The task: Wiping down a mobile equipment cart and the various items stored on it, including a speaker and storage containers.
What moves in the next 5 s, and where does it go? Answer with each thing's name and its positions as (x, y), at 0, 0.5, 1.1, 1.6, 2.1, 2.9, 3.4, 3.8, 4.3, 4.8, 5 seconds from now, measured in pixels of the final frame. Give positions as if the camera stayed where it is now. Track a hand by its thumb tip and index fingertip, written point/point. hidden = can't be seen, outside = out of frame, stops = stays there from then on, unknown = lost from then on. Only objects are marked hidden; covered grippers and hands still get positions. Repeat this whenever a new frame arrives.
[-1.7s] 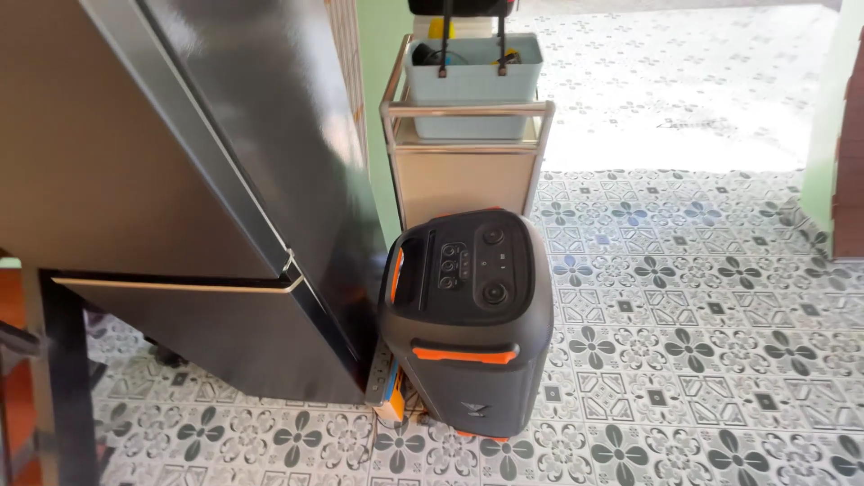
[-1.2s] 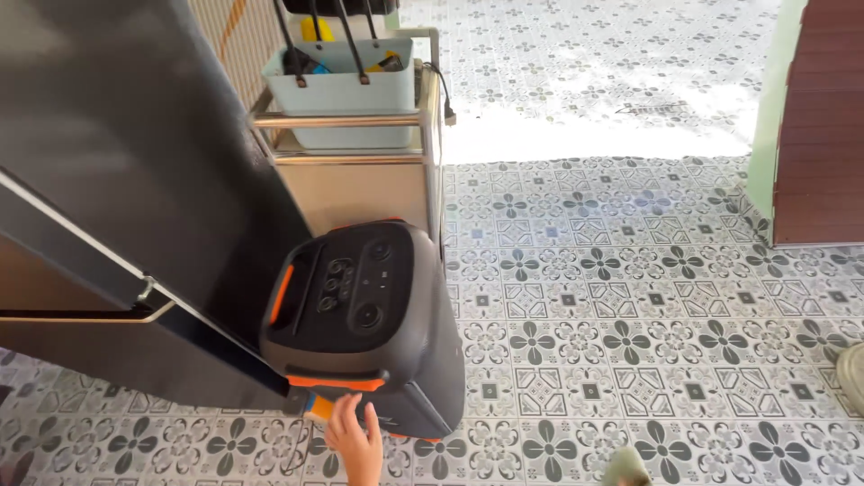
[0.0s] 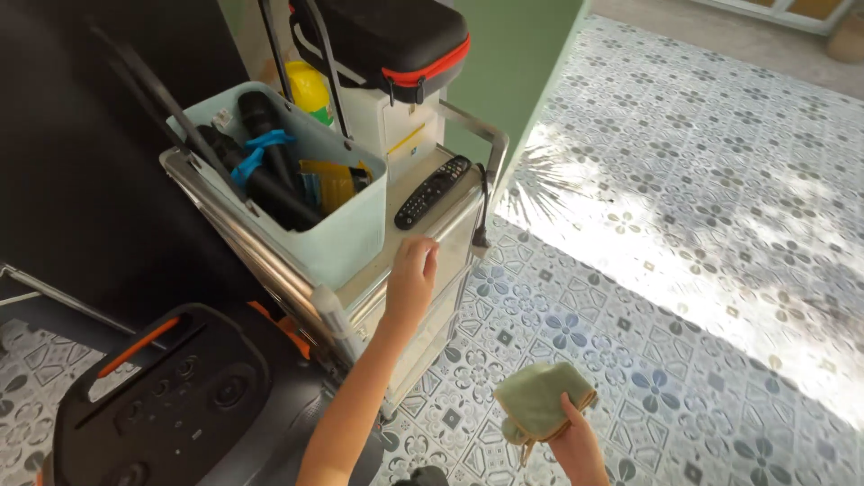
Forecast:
green cleaning cloth: (543, 400) (540, 311) (486, 170) (417, 188) (449, 176) (403, 240) (363, 284) (490, 196) (411, 255) (412, 220) (412, 218)
black remote control: (432, 192) (448, 169) (415, 308) (424, 462) (438, 444) (424, 478) outside outside (426, 483) outside (383, 440)
left hand: (434, 253)/(433, 248) (451, 194)/(423, 176) (440, 329)/(401, 330) (442, 463)/(404, 479) (456, 448)/(413, 453) (440, 481)/outside outside outside (440, 481)/outside (436, 484)/outside (391, 443)/(360, 432)
right hand: (569, 395)/(550, 384) (562, 297)/(543, 297) (476, 211)/(472, 177) (381, 194)/(376, 186) (456, 142)/(446, 149) (393, 207)/(385, 210) (359, 281)/(351, 267) (475, 162)/(473, 161) (428, 207)/(422, 198) (400, 246)/(391, 234) (418, 190)/(405, 186)

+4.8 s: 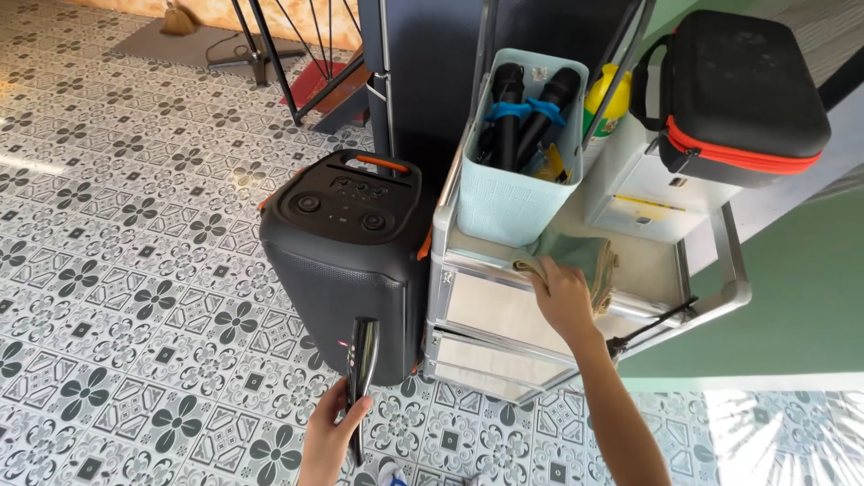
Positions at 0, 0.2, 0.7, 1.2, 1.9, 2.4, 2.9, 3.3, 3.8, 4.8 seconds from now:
green cleaning cloth: (574, 266) (573, 263) (573, 218) (565, 215) hidden hidden hidden outside outside outside
black remote control: (359, 385) (374, 328) (503, 130) (466, 113) (485, 189) (339, 433) outside hidden hidden hidden
light blue basket with microphones: (522, 146) (522, 146) (534, 155) (522, 157) (577, 226) (475, 434) outside outside outside hidden
left hand: (367, 398)/(354, 380) (377, 338)/(378, 315) (497, 142)/(497, 134) (455, 119)/(482, 115) (463, 205)/(508, 183) outside/(383, 394) outside unknown
right hand: (541, 270)/(547, 257) (601, 249)/(600, 238) (630, 176)/(615, 151) (606, 169)/(589, 154) unknown

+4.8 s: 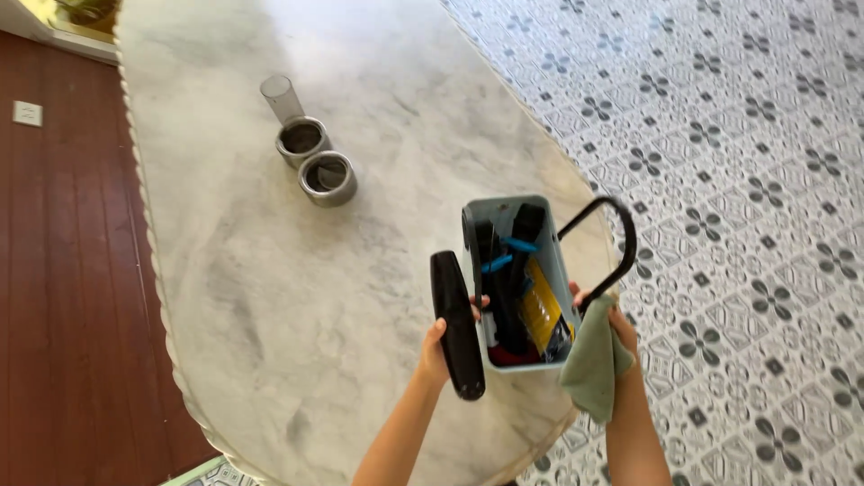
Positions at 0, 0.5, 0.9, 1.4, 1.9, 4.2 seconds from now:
green cleaning cloth: (594, 362) (600, 435) (535, 381) (559, 403) (563, 439) outside
black remote control: (458, 324) (474, 370) (554, 359) (523, 395) (507, 392) hidden
light blue basket with microphones: (520, 283) (575, 276) (575, 276) (575, 276) (575, 276) hidden
left hand: (441, 322)/(477, 312) (491, 384)/(486, 355) (520, 406)/(514, 359) (526, 425)/(522, 367) (502, 425)/(508, 366) unknown
right hand: (618, 312)/(595, 296) (642, 423)/(632, 410) (565, 402)/(550, 364) (588, 385)/(599, 371) (564, 427)/(551, 400) outside

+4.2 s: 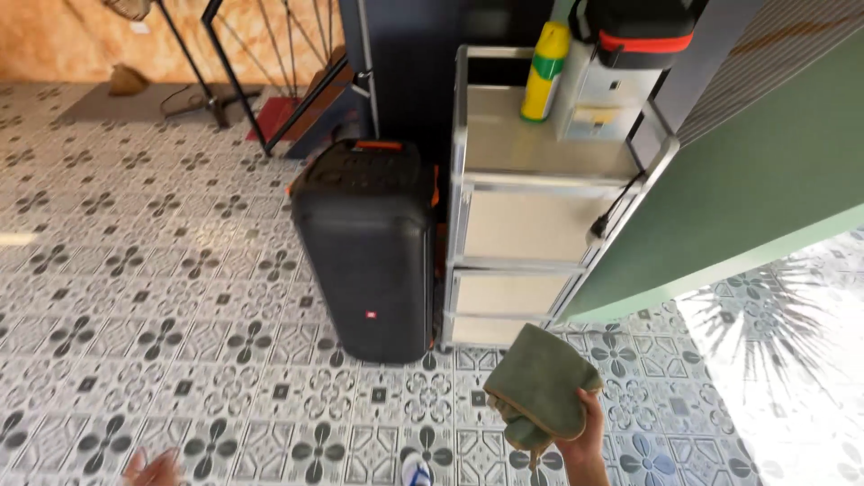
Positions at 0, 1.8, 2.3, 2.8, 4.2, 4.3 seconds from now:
green cleaning cloth: (540, 387) (532, 130) (514, 128) (484, 138) (487, 153) (484, 175)
yellow and green spray can: (544, 73) (400, 133) (392, 194) (387, 238) (398, 245) (398, 246)
right hand: (579, 392)/(560, 371) (542, 136)/(547, 101) (509, 126)/(520, 111) (474, 127)/(476, 132) (474, 178)/(464, 167) (480, 191)/(469, 184)

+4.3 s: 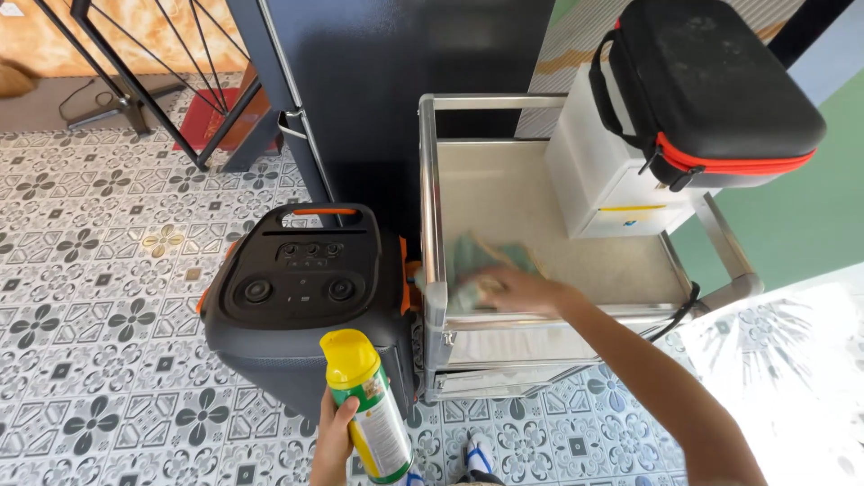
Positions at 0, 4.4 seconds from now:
green cleaning cloth: (479, 271) (502, 251)
left hand: (354, 395)/(358, 365) (349, 416)/(338, 382)
right hand: (476, 298)/(459, 282) (500, 244)/(509, 255)

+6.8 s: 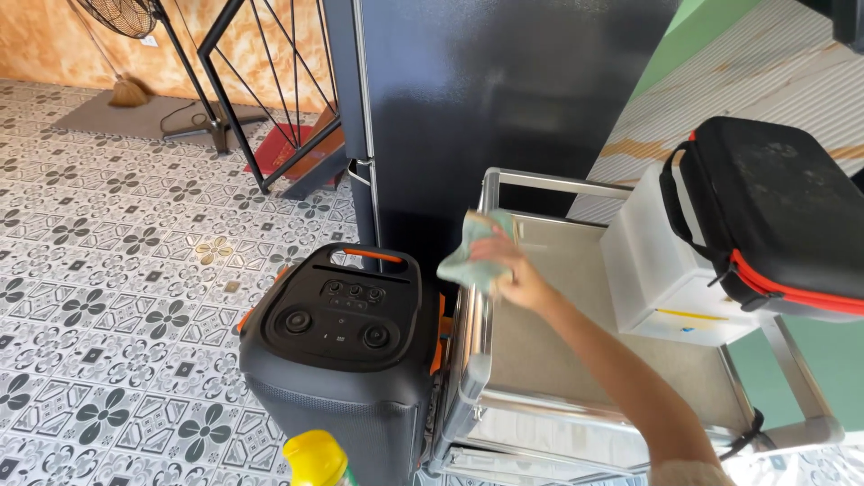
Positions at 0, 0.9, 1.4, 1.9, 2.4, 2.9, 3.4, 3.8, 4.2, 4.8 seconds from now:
green cleaning cloth: (479, 252) (477, 363) (563, 383) (619, 379) (620, 376) (624, 372) (625, 372) (628, 373) (612, 357) (599, 354)
yellow and green spray can: hidden hidden (358, 451) (381, 337) (538, 202) (530, 193) (560, 189) (544, 187) (554, 188) (554, 188)
black case with red zipper: (780, 216) (780, 216) (780, 216) (780, 216) (780, 216) (780, 216) (780, 216) (780, 216) (780, 216) (802, 221)
right hand: (477, 277)/(467, 263) (512, 395)/(480, 376) (554, 413)/(533, 368) (584, 399)/(585, 359) (583, 396)/(587, 353) (587, 395)/(591, 355) (592, 391)/(595, 355) (589, 387)/(594, 354) (582, 389)/(591, 353) (580, 385)/(591, 352)

